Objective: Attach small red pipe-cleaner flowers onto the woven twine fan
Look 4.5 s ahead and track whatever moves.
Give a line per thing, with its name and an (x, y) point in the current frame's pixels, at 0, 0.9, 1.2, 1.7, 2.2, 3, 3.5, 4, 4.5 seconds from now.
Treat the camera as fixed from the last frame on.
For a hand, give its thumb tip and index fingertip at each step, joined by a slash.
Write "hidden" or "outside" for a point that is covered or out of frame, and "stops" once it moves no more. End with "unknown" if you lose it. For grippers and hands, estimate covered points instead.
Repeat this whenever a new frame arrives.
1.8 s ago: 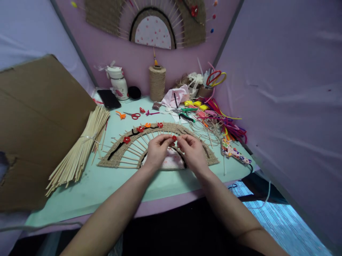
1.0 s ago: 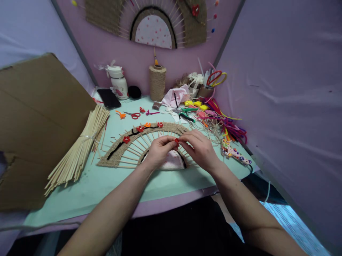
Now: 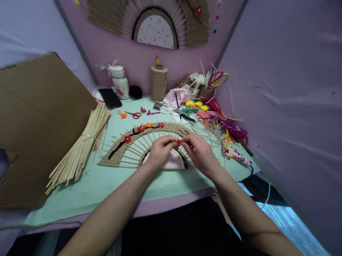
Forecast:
small red pipe-cleaner flower: (178, 142) (176, 138) (177, 136) (170, 133) (164, 129) (162, 128) hidden hidden hidden
green and black handled cutters: (186, 114) (186, 114) (186, 114) (186, 114) (182, 113) (196, 124) (162, 149) (154, 159) (171, 148)
left hand: (179, 143)/(180, 145) (176, 139)/(177, 140) (173, 139)/(175, 133) (172, 134)/(169, 133) (164, 131)/(162, 128) (161, 131)/(160, 128) (159, 128)/(156, 126) stops
right hand: (182, 143)/(181, 145) (179, 140)/(176, 138) (179, 138)/(176, 136) (184, 132)/(184, 125) (183, 117)/(184, 114) (198, 128)/(199, 125) (168, 161)/(166, 158) (151, 177)/(152, 158) (166, 171)/(161, 150)

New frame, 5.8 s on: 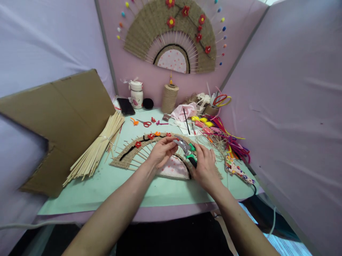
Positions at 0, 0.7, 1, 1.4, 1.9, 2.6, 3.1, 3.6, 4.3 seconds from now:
small red pipe-cleaner flower: (176, 143) (176, 142) (177, 141) (177, 144) (175, 141) (182, 146) (183, 146) stops
green and black handled cutters: (189, 151) (188, 152) (188, 152) (197, 129) (187, 127) (195, 128) stops
left hand: (178, 142)/(174, 140) (180, 143)/(173, 140) (181, 143)/(175, 140) (178, 142)/(176, 138) (176, 138)/(174, 139) (183, 147)/(181, 146) (184, 149)/(183, 147) stops
right hand: (188, 159)/(194, 143) (188, 161)/(191, 148) (189, 163)/(190, 149) (196, 139)/(199, 127) (183, 129)/(189, 122) (183, 146)/(181, 145) (185, 149)/(183, 148) (186, 151)/(183, 149) (186, 151)/(182, 150)

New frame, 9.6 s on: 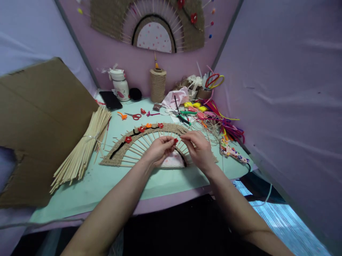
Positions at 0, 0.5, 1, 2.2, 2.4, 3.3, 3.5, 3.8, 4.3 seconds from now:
small red pipe-cleaner flower: (175, 141) (179, 146) (180, 147) (179, 143) stops
left hand: (178, 141)/(175, 141) (182, 145)/(178, 147) (182, 147)/(178, 148) (180, 142)/(178, 143) (180, 141)/(177, 141) (180, 142)/(178, 142) (179, 141)/(178, 141) (179, 143)/(178, 143) (180, 143)/(178, 139)
right hand: (183, 139)/(180, 140) (180, 144)/(182, 145) (182, 147)/(185, 152) (182, 142)/(183, 145) (184, 141)/(182, 141) (183, 142)/(179, 142) stops

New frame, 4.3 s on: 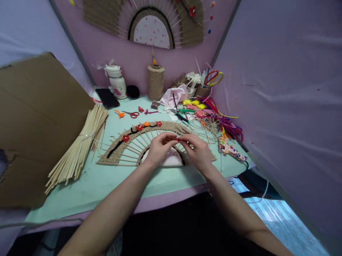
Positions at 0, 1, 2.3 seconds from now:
small red pipe-cleaner flower: (177, 139) (172, 133) (175, 136)
colorful patterned hot glue gun: (228, 149) (228, 148) (200, 143)
left hand: (178, 142)/(176, 137) (173, 133)/(172, 133) (175, 138)/(173, 135)
right hand: (181, 141)/(178, 140) (230, 152)/(231, 148) (195, 152)/(196, 154)

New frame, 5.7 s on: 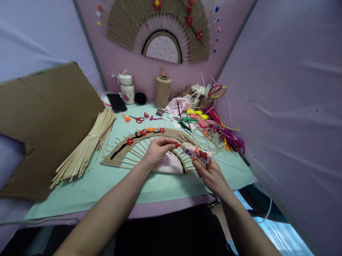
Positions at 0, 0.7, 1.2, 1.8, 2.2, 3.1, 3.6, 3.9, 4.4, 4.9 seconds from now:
colorful patterned hot glue gun: (198, 153) hidden hidden (195, 155) (197, 154) (227, 162) stops
left hand: (177, 146)/(176, 143) (176, 144)/(174, 141) (176, 143)/(173, 141) (175, 142)/(173, 141) (176, 142)/(173, 141) (136, 129)/(136, 130) (134, 128)/(135, 128) (134, 129)/(135, 129) (135, 133)/(138, 133) (135, 134)/(139, 135)

